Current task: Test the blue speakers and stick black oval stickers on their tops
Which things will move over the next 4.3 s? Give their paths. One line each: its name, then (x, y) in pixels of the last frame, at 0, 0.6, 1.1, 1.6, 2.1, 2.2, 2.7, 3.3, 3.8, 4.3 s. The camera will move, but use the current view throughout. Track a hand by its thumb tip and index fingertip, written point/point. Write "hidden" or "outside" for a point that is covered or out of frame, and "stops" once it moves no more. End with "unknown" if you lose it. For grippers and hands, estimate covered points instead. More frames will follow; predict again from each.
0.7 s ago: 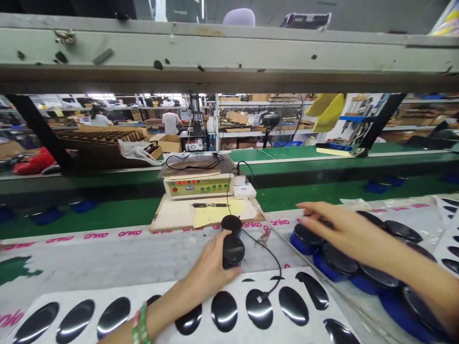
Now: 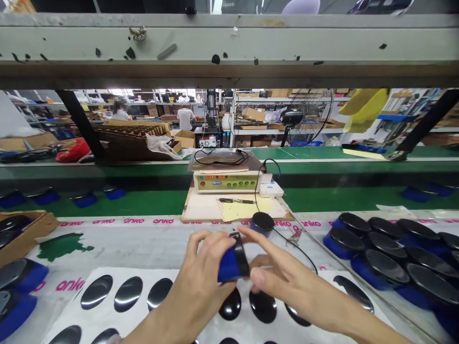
blue speaker with black top: (233, 261) (233, 276) (215, 241) (213, 237) (213, 237) (213, 237) (213, 237) (240, 286) (246, 306) (244, 307)
blue speaker with black top: (262, 225) (262, 225) (259, 226) (245, 240) (246, 235) stops
black oval sticker: hidden hidden hidden (252, 343) (252, 343) (252, 343) outside (266, 280) (249, 303) (247, 304)
left hand: (226, 270)/(233, 241) (235, 296)/(246, 254) (221, 253)/(218, 223) (221, 292)/(230, 258) outside/(228, 278) outside/(227, 278) outside/(225, 279) (245, 309)/(241, 261) (254, 338)/(247, 275) (254, 334)/(247, 275)
right hand: (247, 271)/(236, 230) (241, 280)/(232, 253) (249, 223)/(250, 207) (243, 244)/(231, 234) (239, 269)/(230, 255) (241, 309)/(233, 294) outside (272, 276)/(284, 293) (261, 287)/(264, 304) (257, 292)/(263, 308)

